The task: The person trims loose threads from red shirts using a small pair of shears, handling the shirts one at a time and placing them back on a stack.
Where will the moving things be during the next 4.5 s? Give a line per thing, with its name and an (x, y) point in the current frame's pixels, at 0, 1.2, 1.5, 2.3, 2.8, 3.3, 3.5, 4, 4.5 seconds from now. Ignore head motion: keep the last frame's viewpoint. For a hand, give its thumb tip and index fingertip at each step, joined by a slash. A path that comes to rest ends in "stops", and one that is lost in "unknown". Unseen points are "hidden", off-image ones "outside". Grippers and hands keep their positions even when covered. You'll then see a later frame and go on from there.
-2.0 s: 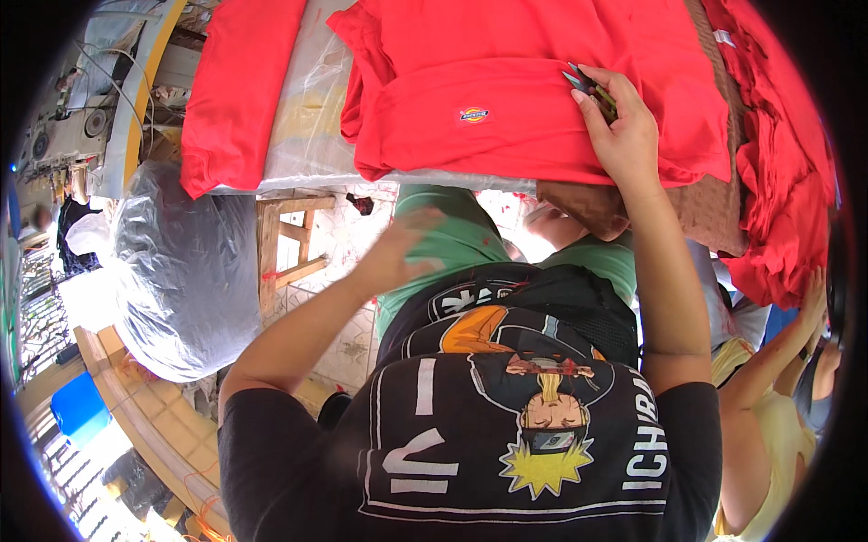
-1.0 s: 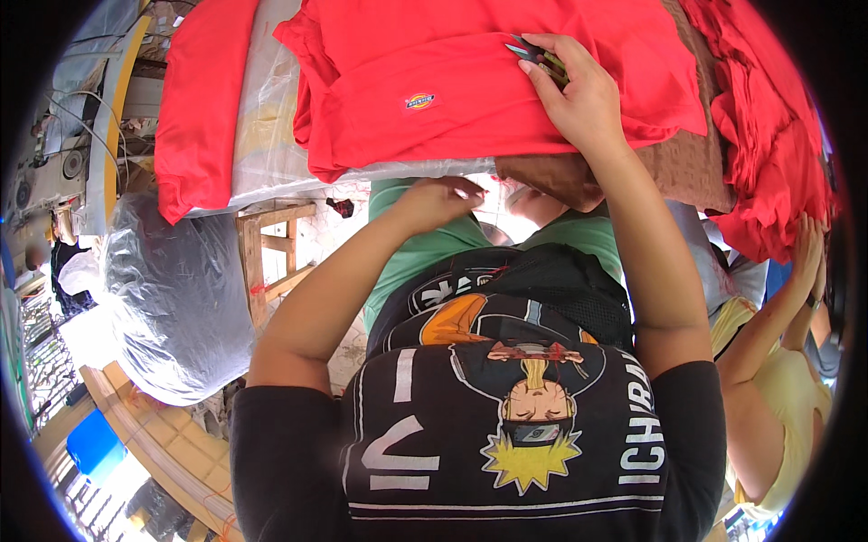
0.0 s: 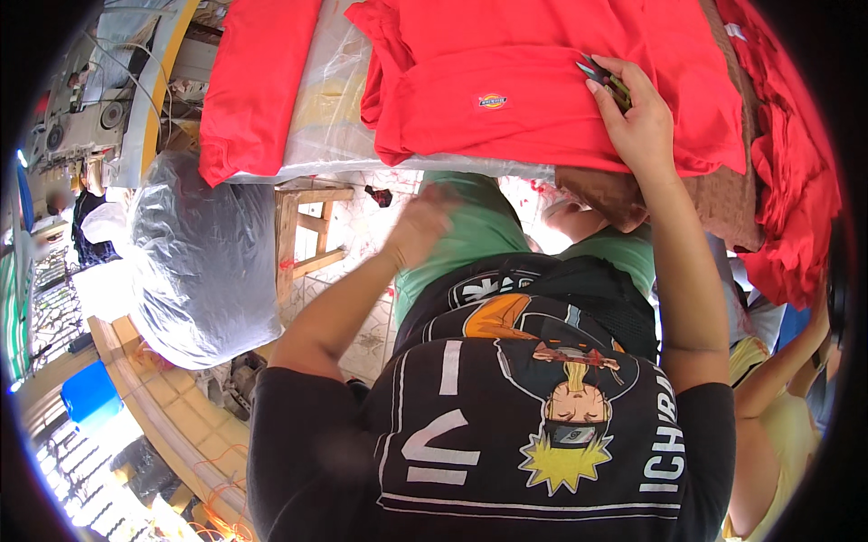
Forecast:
small black and yellow thread shears: (605, 80) (602, 81) (641, 91) (783, 135) (748, 114) outside outside hidden hidden
red T-shirt with logo patch: (515, 65) (515, 65) (515, 65) (535, 28) (494, 21) (490, 13) (495, 24) outside hidden
left hand: (435, 227)/(433, 213) (400, 233)/(390, 218) (500, 229)/(501, 203) (626, 143)/(649, 117) (283, 27)/(280, 18) (489, 109)/(474, 72) (484, 114)/(475, 90) unknown
right hand: (590, 83)/(597, 61) (589, 85)/(596, 64) (629, 93)/(637, 68) (773, 120)/(776, 106) (738, 109)/(743, 97) outside outside unknown

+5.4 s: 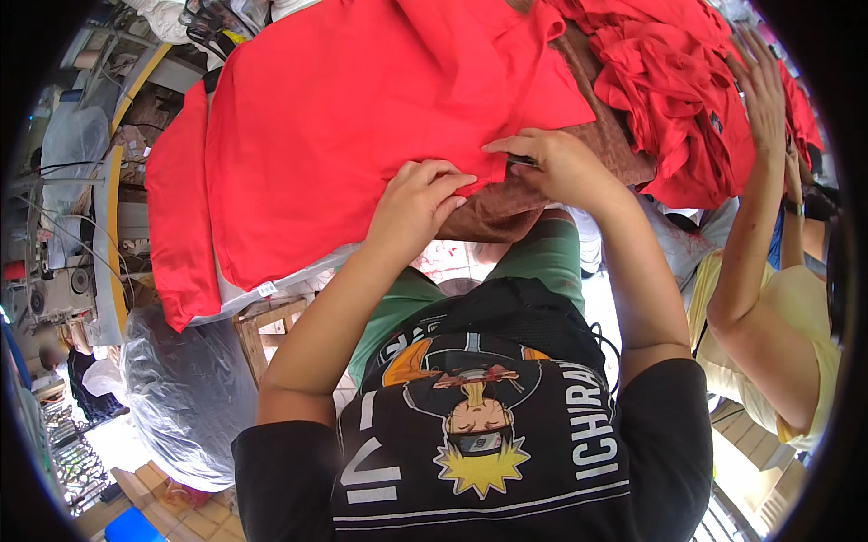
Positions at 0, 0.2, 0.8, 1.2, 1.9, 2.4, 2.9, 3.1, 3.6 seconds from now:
small black and yellow thread shears: (522, 160) (513, 156) (531, 154) (511, 213) (497, 211) (494, 207) (502, 158) (490, 176) (473, 184)
left hand: (458, 200)/(465, 181) (456, 207)/(447, 199) (457, 224)/(448, 205) (450, 223)/(449, 212) (457, 225)/(459, 214) (458, 229)/(462, 219) (421, 165)/(440, 165) (413, 164)/(434, 163) (417, 166)/(435, 171)
right hand: (520, 167)/(496, 145) (500, 164)/(493, 149) (523, 168)/(522, 139) (501, 226)/(505, 207) (492, 222)/(498, 210) (487, 218)/(496, 210) (484, 175)/(495, 157) (474, 192)/(486, 174) (462, 196)/(478, 183)

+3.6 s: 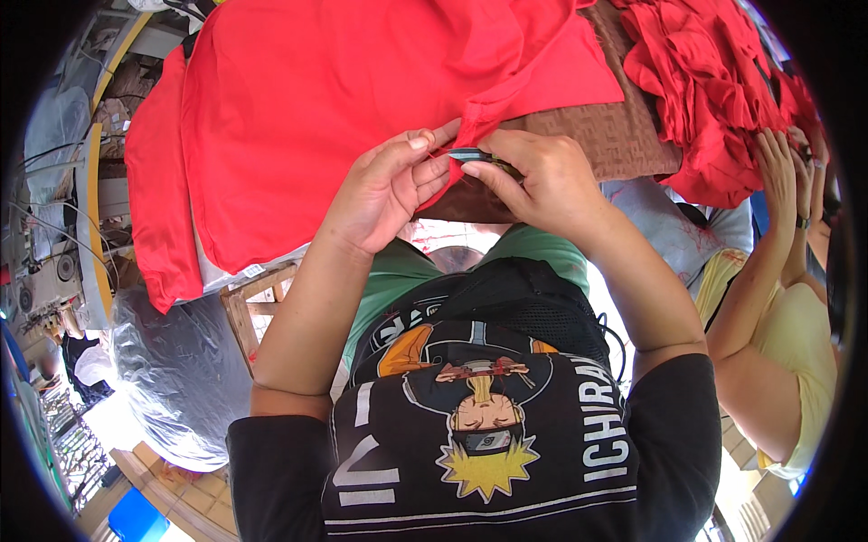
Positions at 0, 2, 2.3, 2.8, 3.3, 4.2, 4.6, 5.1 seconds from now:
small black and yellow thread shears: (484, 160) (602, 166) (566, 153) (527, 128) (548, 139) (545, 143) (536, 146) (531, 156)
red T-shirt with logo patch: (355, 100) (394, 89) (388, 91) (380, 74) stops
left hand: (419, 137)/(440, 143) (481, 208)/(466, 199) (462, 226)/(462, 192) (468, 136)/(460, 101) (471, 140)/(475, 132) (479, 166)/(483, 120) (463, 141)/(465, 127) (469, 146)/(468, 138)
right hand: (470, 174)/(490, 159) (566, 183)/(562, 184) (544, 164)/(530, 144) (489, 135)/(486, 119) (506, 134)/(503, 141) (509, 138)/(507, 128) (507, 150)/(514, 138) (516, 171)/(518, 151)

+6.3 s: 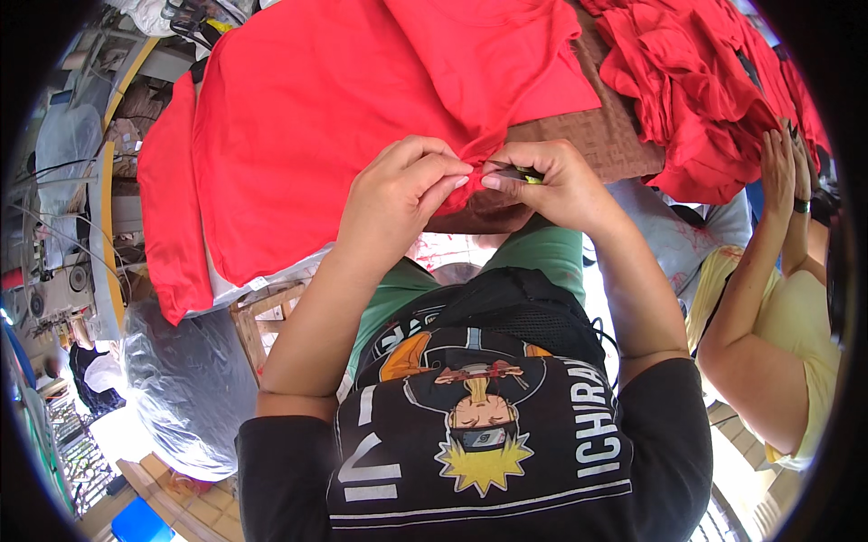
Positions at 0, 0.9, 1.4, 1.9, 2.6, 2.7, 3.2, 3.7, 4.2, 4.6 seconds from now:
small black and yellow thread shears: (515, 173) (521, 147) (522, 152) (531, 161) (519, 168) (522, 171) (531, 191) (520, 166) (517, 170) (522, 164)
left hand: (450, 184)/(457, 168) (463, 160)/(457, 143) (470, 165)/(468, 142) (466, 164)/(469, 162) (476, 174)/(475, 170) (479, 177)/(476, 172) (454, 209)/(445, 196) (471, 190)/(468, 163) (471, 180)/(465, 173) (466, 173)/(460, 168)
right hand: (487, 183)/(486, 171) (485, 158)/(476, 162) (488, 161)/(475, 164) (518, 182)/(515, 154) (519, 182)/(526, 170) (519, 184)/(527, 173) (516, 208)/(509, 180) (491, 173)/(488, 174) (485, 175)/(488, 173) (518, 178)/(525, 151)

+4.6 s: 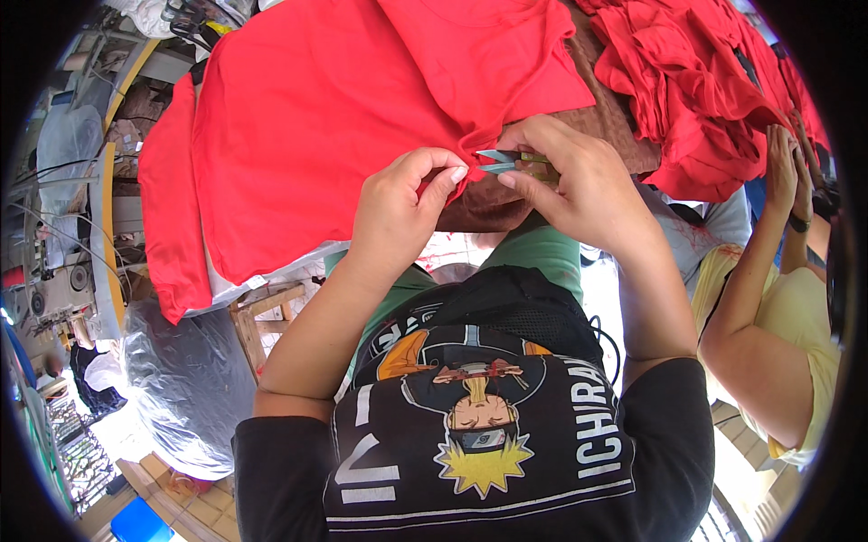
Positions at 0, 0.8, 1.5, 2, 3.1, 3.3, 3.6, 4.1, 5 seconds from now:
small black and yellow thread shears: (514, 161) (517, 166) (519, 165) (535, 120) (502, 184) (495, 190) (524, 140) (530, 134) (512, 191)
left hand: (459, 171)/(454, 166) (456, 227)/(447, 235) (458, 181)/(459, 164) (456, 181)/(454, 169) (412, 155)/(444, 145) (427, 166)/(450, 159) (438, 171)/(455, 160) (454, 142)/(468, 121) (472, 190)/(474, 182)
right hand: (510, 175)/(517, 148) (527, 180)/(536, 160) (494, 179)/(484, 162) (491, 139)/(472, 123) (485, 179)/(458, 138) (480, 182)/(467, 156) (472, 151)/(477, 143) (481, 147)/(481, 149) (525, 195)/(524, 181)

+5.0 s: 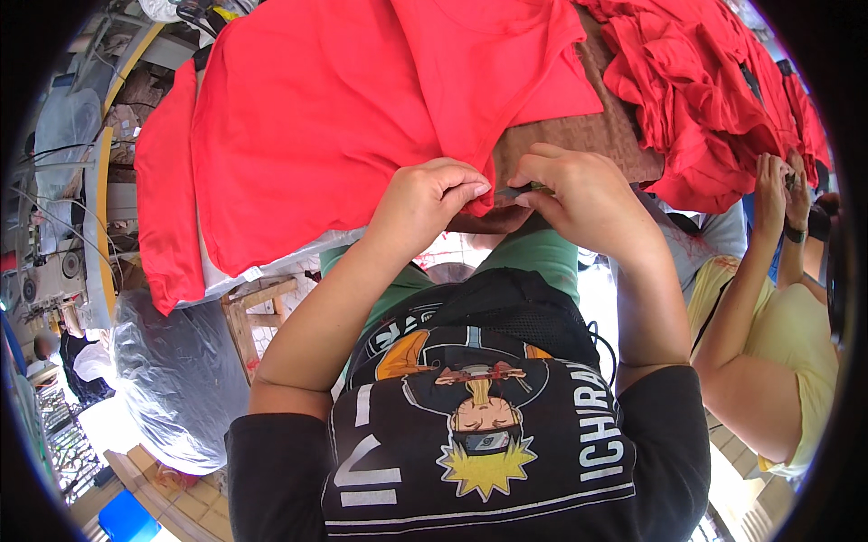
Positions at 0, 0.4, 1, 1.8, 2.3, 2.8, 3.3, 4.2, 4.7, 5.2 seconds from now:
small black and yellow thread shears: (518, 194) (509, 197) (506, 199) (520, 171) (538, 143) (533, 149) (522, 181) (714, 95) (627, 91) (681, 31)
red T-shirt with logo patch: (361, 106) (362, 108) (363, 108) (367, 104) (368, 98) (369, 96) (369, 98) (382, 69) (377, 75) (350, 63)
left hand: (477, 190)/(479, 183) (480, 195)/(480, 187) (473, 193)/(472, 183) (452, 196)/(462, 180) (460, 202)/(462, 190) (472, 175)/(472, 158) (469, 173)/(468, 167) (475, 161)/(481, 126) (551, 31)/(538, 21) (504, 62)/(479, 42)
right hand: (530, 199)/(530, 184) (524, 201)/(518, 186) (515, 208)/(517, 196) (487, 190)/(497, 197) (495, 150)/(508, 180) (495, 155)/(493, 173) (516, 196)/(532, 173) (681, 91)/(682, 83) (613, 93)/(615, 84) (633, 2)/(649, 36)

